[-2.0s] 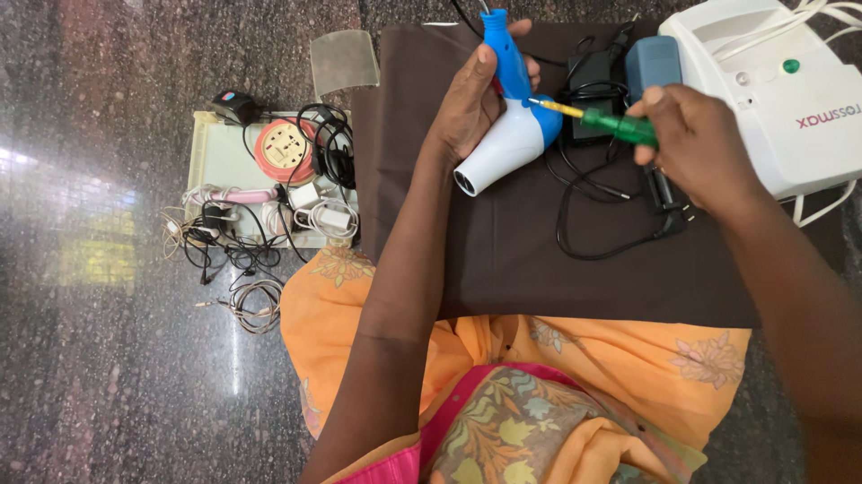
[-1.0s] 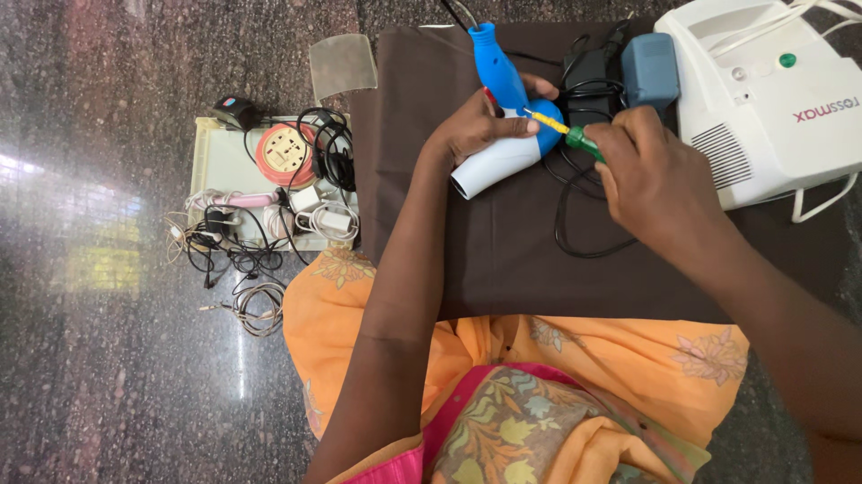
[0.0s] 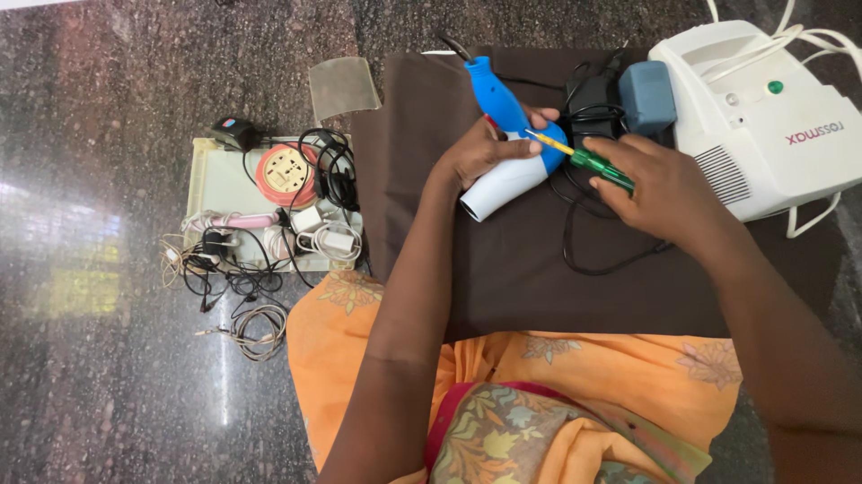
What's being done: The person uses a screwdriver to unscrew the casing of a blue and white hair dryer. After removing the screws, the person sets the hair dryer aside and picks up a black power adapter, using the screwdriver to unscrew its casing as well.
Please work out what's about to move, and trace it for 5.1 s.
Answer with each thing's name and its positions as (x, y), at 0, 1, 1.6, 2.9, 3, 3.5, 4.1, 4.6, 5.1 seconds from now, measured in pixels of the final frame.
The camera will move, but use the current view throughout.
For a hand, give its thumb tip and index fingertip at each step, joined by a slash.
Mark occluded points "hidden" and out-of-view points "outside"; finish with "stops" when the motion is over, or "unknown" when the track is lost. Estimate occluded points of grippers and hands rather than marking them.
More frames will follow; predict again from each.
blue and white hair dryer: (520, 148) (522, 156) (505, 144) (505, 139) (505, 138) (506, 138) stops
green and yellow screwdriver: (583, 157) (589, 181) (586, 148) (592, 127) (596, 133) (595, 124) (592, 129) (583, 137) (573, 138)
left hand: (538, 153)/(539, 128) (542, 162)/(549, 139) (524, 144)/(522, 122) (524, 138)/(520, 119) (523, 137)/(520, 117) (525, 135)/(523, 118) (530, 141)/(526, 122) stops
right hand: (594, 185)/(589, 144) (599, 215)/(604, 162) (620, 170)/(617, 145) (646, 120)/(644, 100) (636, 145)/(638, 118) (630, 116)/(636, 97) (614, 113)/(628, 92) (608, 121)/(631, 127) (587, 156)/(592, 141)

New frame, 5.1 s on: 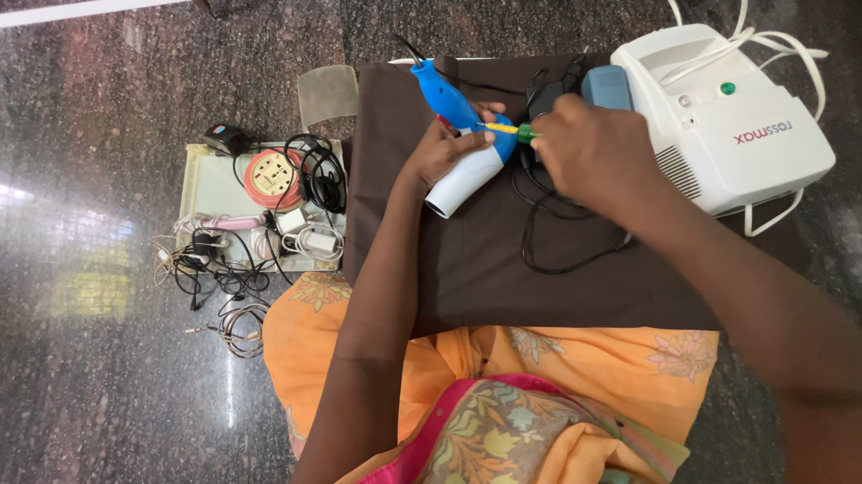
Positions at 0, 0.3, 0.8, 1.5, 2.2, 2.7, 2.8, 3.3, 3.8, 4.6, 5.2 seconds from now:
green and yellow screwdriver: (524, 132) (529, 145) (531, 131) (530, 137) (536, 124) (530, 119) (535, 127) (516, 138) (544, 127) (531, 125) (532, 125)
right hand: (539, 149)/(542, 134) (533, 181)/(529, 134) (532, 132)/(555, 125) (544, 136)/(553, 149) (554, 117)/(570, 110) (545, 130)/(551, 115) (546, 124)/(560, 117) (544, 165)/(533, 150) (553, 152)/(570, 105) (566, 135)/(548, 118) (566, 129)/(556, 119)

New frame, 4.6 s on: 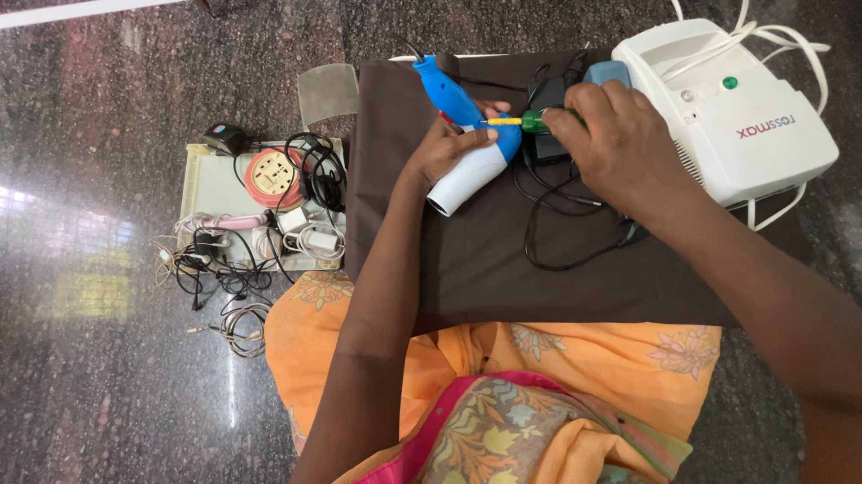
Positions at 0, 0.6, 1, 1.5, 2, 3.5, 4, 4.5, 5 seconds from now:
green and yellow screwdriver: (532, 121) (533, 121) (537, 123) (536, 124) (533, 126) (550, 153) (528, 113) (521, 109) (518, 101)
left hand: (495, 136)/(491, 119) (496, 134)/(494, 119) (502, 133)/(504, 117) (504, 135)/(506, 118) (503, 137)/(504, 119) (502, 138)/(502, 123) (505, 139)/(506, 120) (506, 138)/(506, 120) (506, 133)/(510, 112)
right hand: (567, 131)/(549, 113) (567, 125)/(557, 114) (572, 148)/(556, 114) (573, 138)/(554, 113) (554, 128)/(558, 113) (564, 177)/(568, 143) (556, 145)/(556, 107) (549, 146)/(547, 105) (553, 121)/(548, 98)

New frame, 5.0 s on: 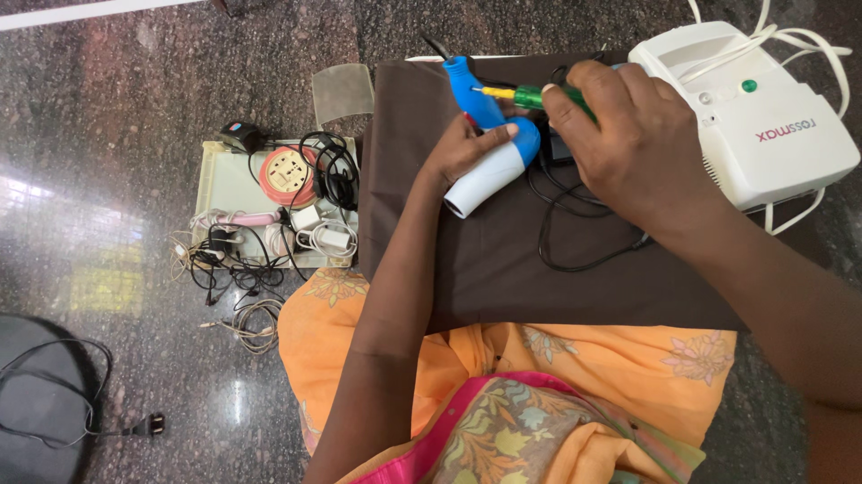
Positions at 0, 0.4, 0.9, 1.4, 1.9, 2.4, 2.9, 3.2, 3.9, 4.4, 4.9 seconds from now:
green and yellow screwdriver: (528, 97) (533, 89) (523, 84) (501, 78) (521, 79) (512, 86) (500, 79) (522, 77) (526, 93) (527, 104) (534, 108)
right hand: (563, 117)/(558, 94) (576, 81)/(575, 72) (555, 81)/(585, 56) (531, 95)/(528, 68) (543, 70)/(561, 66) (531, 85)/(556, 43) (521, 93)/(511, 54) (544, 69)/(583, 51) (541, 87)/(573, 82) (534, 125)/(548, 107) (544, 137)/(543, 88)

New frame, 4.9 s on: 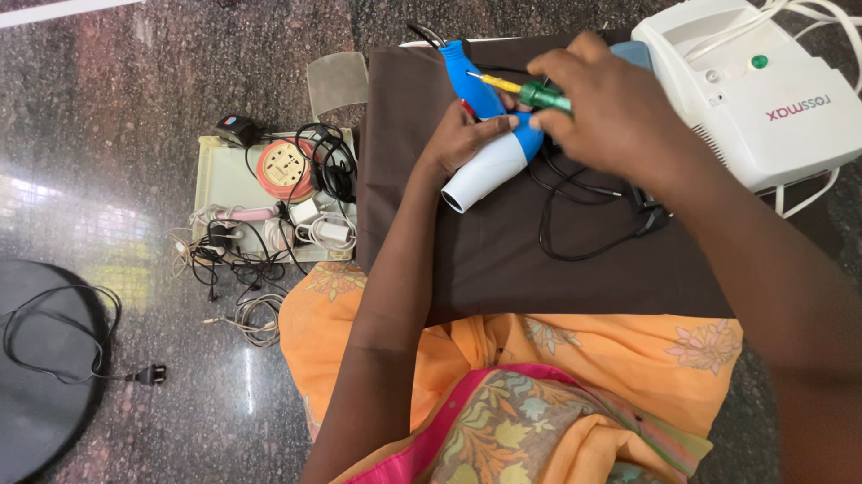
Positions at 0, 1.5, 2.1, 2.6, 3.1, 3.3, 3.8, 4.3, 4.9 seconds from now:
right hand: (540, 123)/(538, 72) (532, 142)/(520, 100) (537, 138)/(528, 92) (542, 108)/(554, 72) (561, 108)/(540, 84) (558, 109)/(554, 85) (558, 120)/(535, 96) (528, 140)/(540, 95) (534, 130)/(539, 99)

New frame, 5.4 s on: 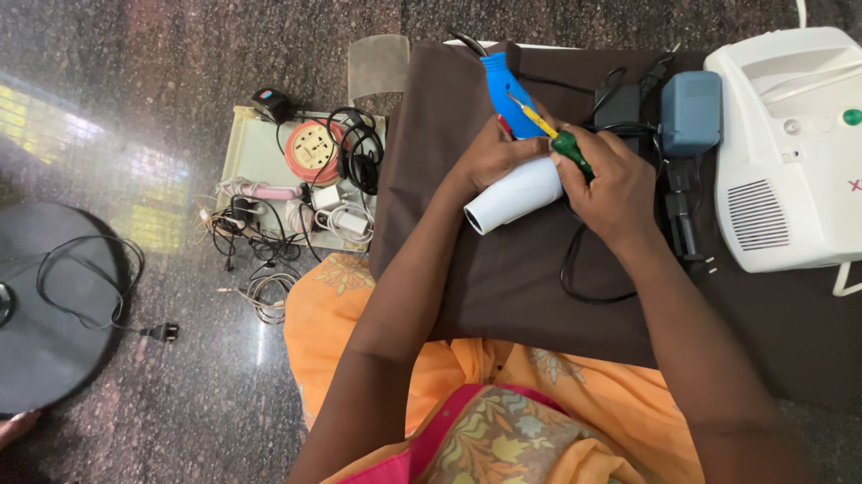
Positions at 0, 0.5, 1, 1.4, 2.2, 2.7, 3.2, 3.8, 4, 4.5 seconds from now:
blue and white hair dryer: (525, 149) (525, 151) (527, 146) (526, 145) (527, 149) (528, 148) (526, 147) (531, 145) (539, 131) (535, 144)
green and yellow screwdriver: (556, 137) (557, 136) (563, 129) (563, 128) (566, 129) (569, 129) (568, 127) (761, 94) (723, 138) (637, 138)
left hand: (548, 145)/(550, 128) (550, 146)/(552, 129) (551, 142)/(550, 134) (548, 139)/(547, 125) (551, 142)/(547, 126) (550, 139)/(546, 124) (546, 137)/(544, 122) (553, 134)/(551, 118) (555, 124)/(553, 109) (556, 138)/(551, 119)
right hand: (557, 154)/(568, 127) (556, 150)/(564, 124) (560, 147)/(568, 122) (559, 146)/(567, 124) (560, 148)/(577, 130) (562, 147)/(579, 129) (562, 143)/(578, 128) (673, 143)/(677, 119) (728, 177)/(740, 154) (653, 167)/(657, 140)

